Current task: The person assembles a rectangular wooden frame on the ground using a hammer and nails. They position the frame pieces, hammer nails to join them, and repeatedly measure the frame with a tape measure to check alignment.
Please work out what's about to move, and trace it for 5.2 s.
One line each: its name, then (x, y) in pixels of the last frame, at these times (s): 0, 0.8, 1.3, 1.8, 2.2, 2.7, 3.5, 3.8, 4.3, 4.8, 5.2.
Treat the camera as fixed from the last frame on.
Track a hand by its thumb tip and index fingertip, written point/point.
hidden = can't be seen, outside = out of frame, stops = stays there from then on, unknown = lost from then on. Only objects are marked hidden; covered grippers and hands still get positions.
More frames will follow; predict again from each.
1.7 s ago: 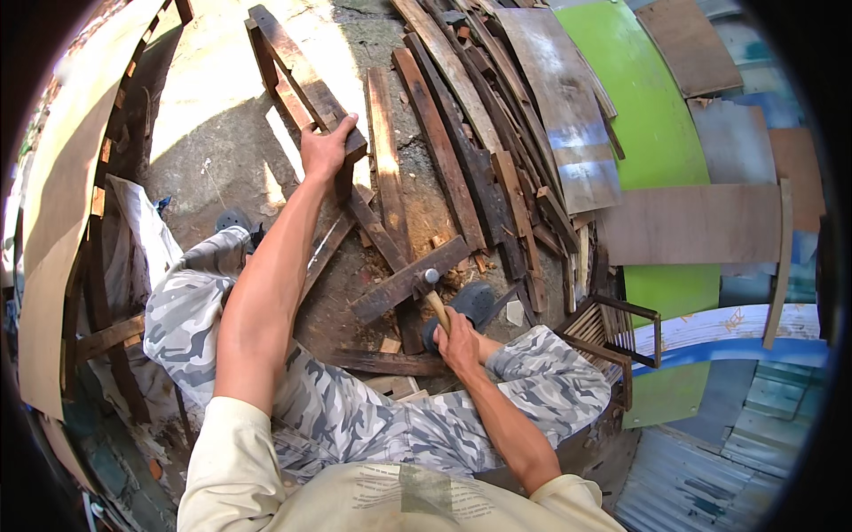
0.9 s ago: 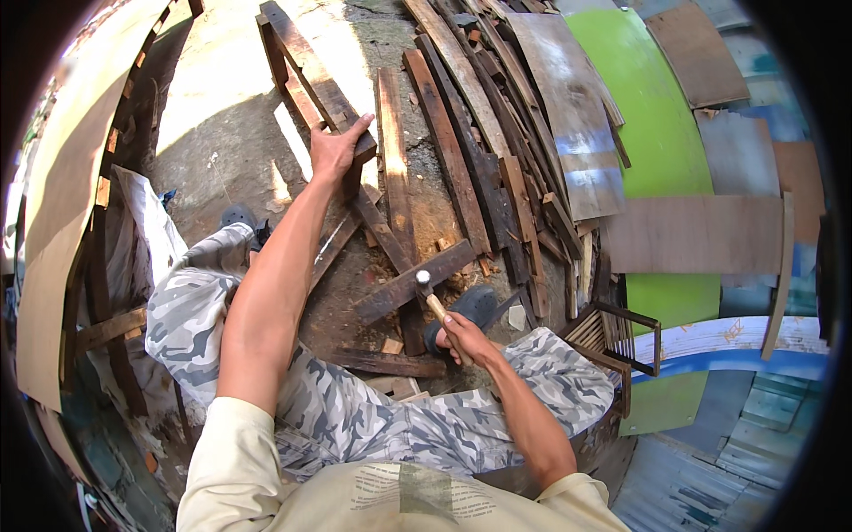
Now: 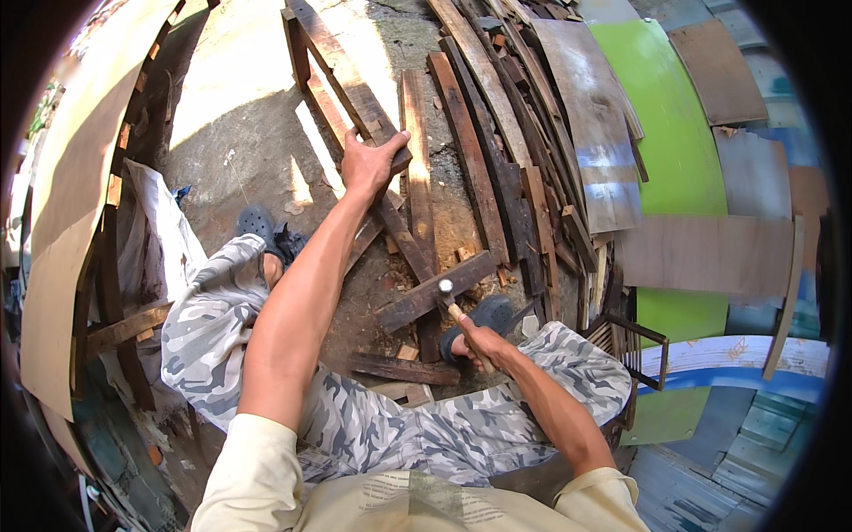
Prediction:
claw hammer with wooden handle: (455, 311) (450, 309) (457, 312) (461, 314) (453, 320) (442, 314) (474, 278) (479, 274) (475, 278) (481, 289) (484, 288)
dark wooden frame with one long leg: (359, 140) (356, 135) (355, 127) (356, 129) (363, 130) (354, 140) (356, 149) (372, 147) (375, 126) stops
left hand: (409, 136)/(355, 134) (392, 128)/(348, 130) (401, 131)/(347, 132) (417, 143)/(355, 130) (437, 141)/(375, 124) (379, 141)/(330, 128) (363, 124)/(350, 96) (388, 125)/(366, 96) (427, 153)/(423, 132) (463, 289)/(468, 272) (471, 282)/(474, 268)
right hand: (464, 314)/(471, 350) (463, 329)/(463, 352) (457, 334)/(464, 350) (463, 353)/(471, 357) (459, 358)/(462, 359) (442, 343)/(460, 363) (483, 304)/(480, 288) (492, 302)/(486, 285) (492, 306)/(485, 291) (505, 283)/(491, 290) (555, 319)/(544, 291)

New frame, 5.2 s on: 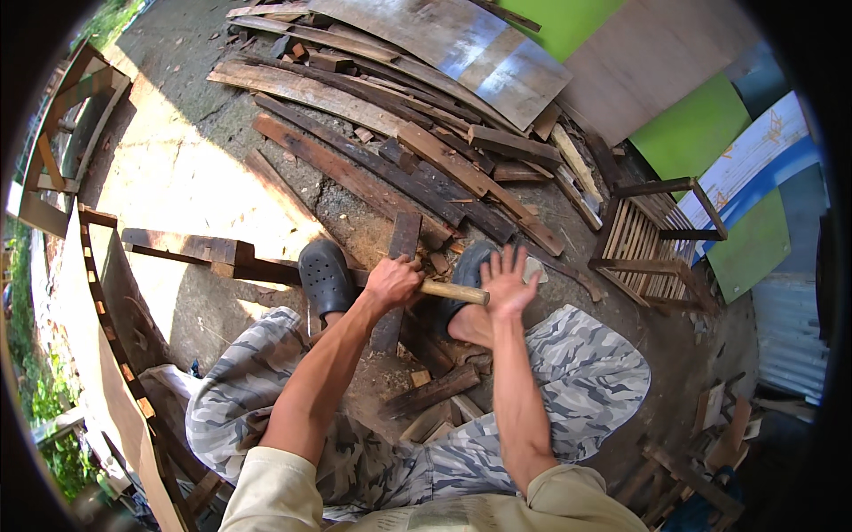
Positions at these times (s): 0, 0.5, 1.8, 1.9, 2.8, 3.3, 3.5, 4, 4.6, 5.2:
claw hammer with wooden handle: (434, 287) (416, 292) (383, 279) (383, 278) (354, 257) (352, 260) (334, 257) (316, 249) (347, 256) (369, 257)
short dark wooden plank: (395, 282) (395, 282) (395, 282) (395, 282) (395, 282) (395, 282) (395, 282) (395, 282) (395, 282) (363, 257)
left hand: (421, 289)/(414, 274) (402, 294)/(398, 279) (388, 274)/(385, 250) (389, 272)/(386, 250) (378, 258)/(369, 241) (371, 255)/(365, 244) (363, 260)/(357, 250) (358, 259)/(347, 249) (371, 282)/(331, 260) (377, 291)/(347, 275)
right hand: (534, 264)/(504, 241) (507, 249)/(485, 222) (539, 235)/(536, 211) (527, 240)/(531, 218) (426, 199)/(437, 174) (440, 187)/(441, 152) (451, 195)/(461, 161) (330, 199)/(346, 168) (332, 258)/(336, 242) (399, 253)/(400, 238)

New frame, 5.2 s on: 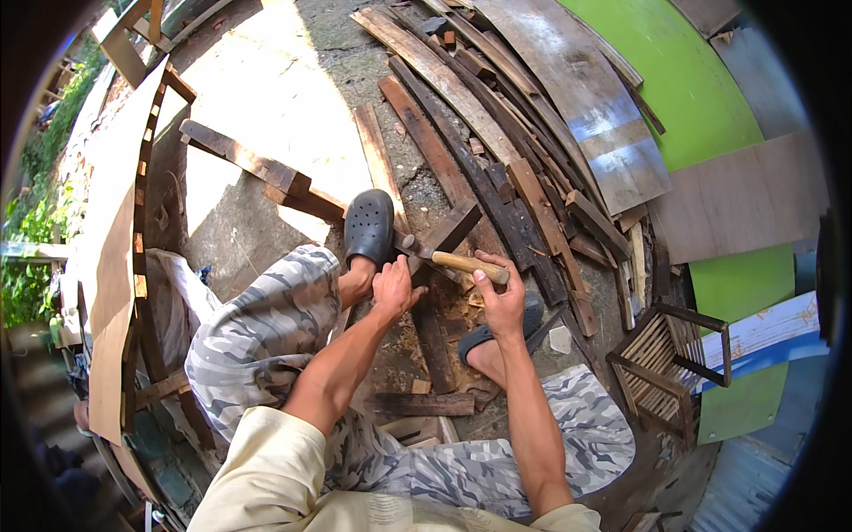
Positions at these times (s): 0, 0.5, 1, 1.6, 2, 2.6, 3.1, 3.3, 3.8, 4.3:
claw hammer with wooden handle: (450, 261) (460, 268) (433, 260) (437, 262) (367, 236) (357, 248) (347, 338) (335, 351) (340, 365) (363, 347)
long rusty nail: hidden hidden hidden hidden hidden (437, 276) (413, 312) (419, 277) hidden hidden
left hand: (425, 291)/(405, 263) (414, 292)/(414, 265) (428, 295)/(412, 266) (451, 264)/(433, 265) (396, 238)/(394, 242) (372, 233)/(363, 252) (356, 314)/(352, 330) (348, 326)/(345, 342) (347, 344)/(345, 361) (384, 337)/(376, 355)
right hand: (479, 271)/(484, 258) (489, 283)/(496, 269) (437, 271)/(451, 257) (588, 262)/(564, 231) (449, 211)/(458, 175) (465, 283)/(455, 279) (436, 309)/(428, 315) (442, 282)/(429, 293) (449, 245)/(441, 247) (484, 258)/(493, 253)

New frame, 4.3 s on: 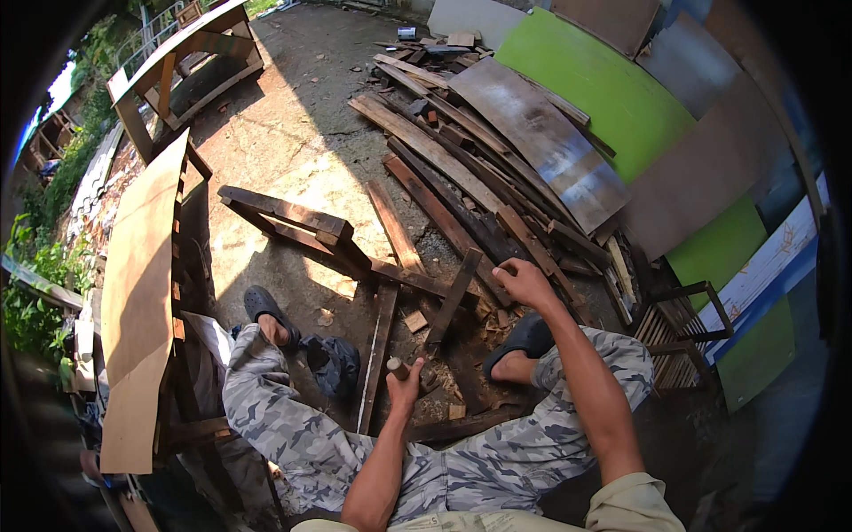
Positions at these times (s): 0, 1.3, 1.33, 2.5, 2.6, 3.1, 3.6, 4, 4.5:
claw hammer with wooden handle: (402, 372) (393, 392) (393, 391) (407, 379) (407, 375) (441, 371) (491, 359) (506, 382) (477, 386)
dark wooden frame with one long leg: (325, 241) (325, 241) (325, 241) (325, 241) (325, 241) (325, 241) (325, 241) (319, 234) (312, 282)
short dark wooden plank: (454, 297) (446, 352) (446, 354) (535, 263) (532, 267) stops
left hand: (421, 360)/(415, 379) (402, 374)/(405, 388) (401, 375)/(405, 389) (412, 362)/(416, 380) (414, 360)/(416, 379) (453, 361)/(443, 362) (437, 328)/(413, 304) (342, 212)/(306, 235) (310, 295)/(304, 306)
right hand: (496, 272)/(501, 272) (442, 386)/(465, 368) (441, 389)/(464, 371) (542, 292)/(559, 275) (533, 292)/(546, 277) (440, 345)/(430, 372) (482, 344)/(480, 352) (496, 371)/(498, 378) (466, 373)/(471, 381)

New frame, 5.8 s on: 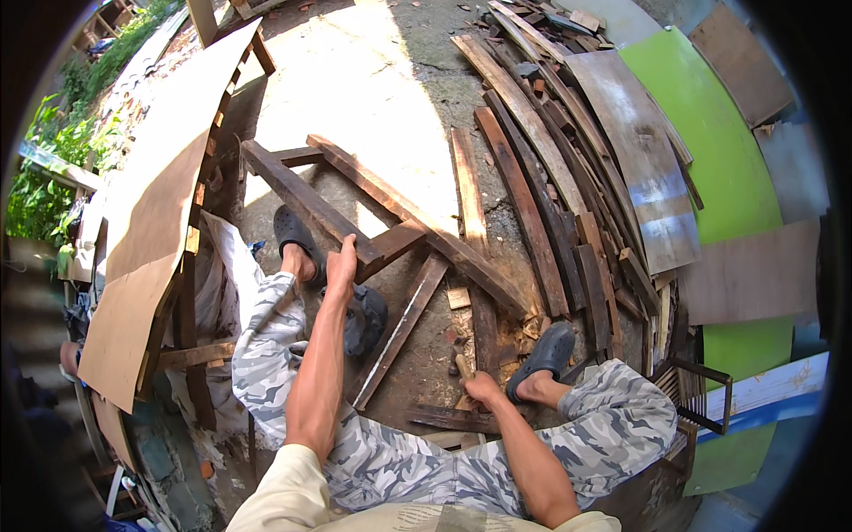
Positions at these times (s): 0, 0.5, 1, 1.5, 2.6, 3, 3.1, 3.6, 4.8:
claw hammer with wooden handle: (469, 376) (418, 355) stops
dark wooden frame with one long leg: (363, 217) (364, 220) (369, 211) (372, 196) (368, 123) (356, 109) (352, 105) (354, 88) (361, 102)
left hand: (353, 233)/(352, 255) (368, 261)/(358, 272) (356, 225)/(360, 239) (339, 197)/(339, 211) (223, 137)/(288, 135) (245, 117)/(266, 126) (247, 111)/(256, 125) (257, 90)/(242, 103) (360, 101)/(308, 106)
right hand: (460, 381)/(464, 385) (503, 328)/(533, 314) (505, 312)/(527, 295) (548, 281)/(560, 263) (421, 77)/(455, 51) (404, 54)/(421, 61) (401, 49)/(423, 61) (442, 166)/(468, 146) (531, 291)/(540, 253)

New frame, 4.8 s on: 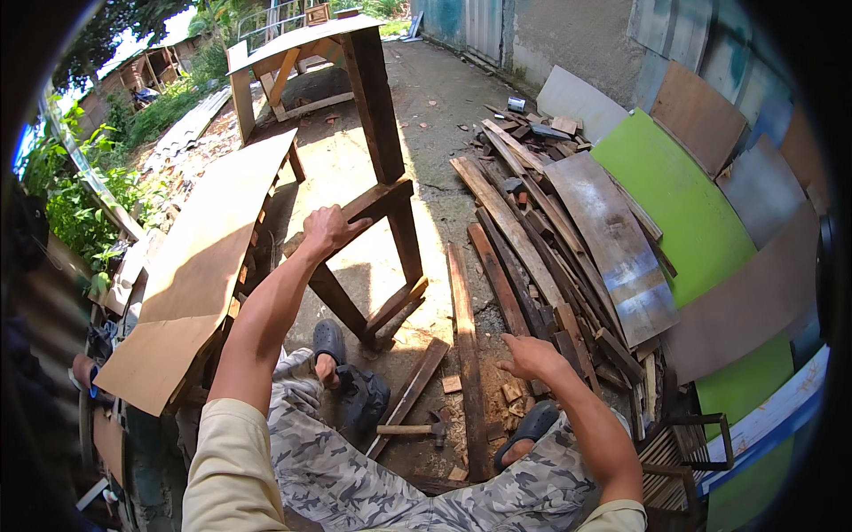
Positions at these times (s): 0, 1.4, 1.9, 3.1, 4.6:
dark wooden frame with one long leg: (373, 223) (372, 259) (365, 246) (381, 237) (436, 228)
left hand: (372, 223)/(336, 222) (369, 239)/(370, 258) (360, 241)/(352, 263) (383, 209)/(390, 229) (435, 270)/(430, 265)
right hand: (499, 363)/(508, 335) (501, 372)/(509, 343) (489, 352)/(495, 322) (505, 367)/(515, 342) (456, 240)/(466, 231)

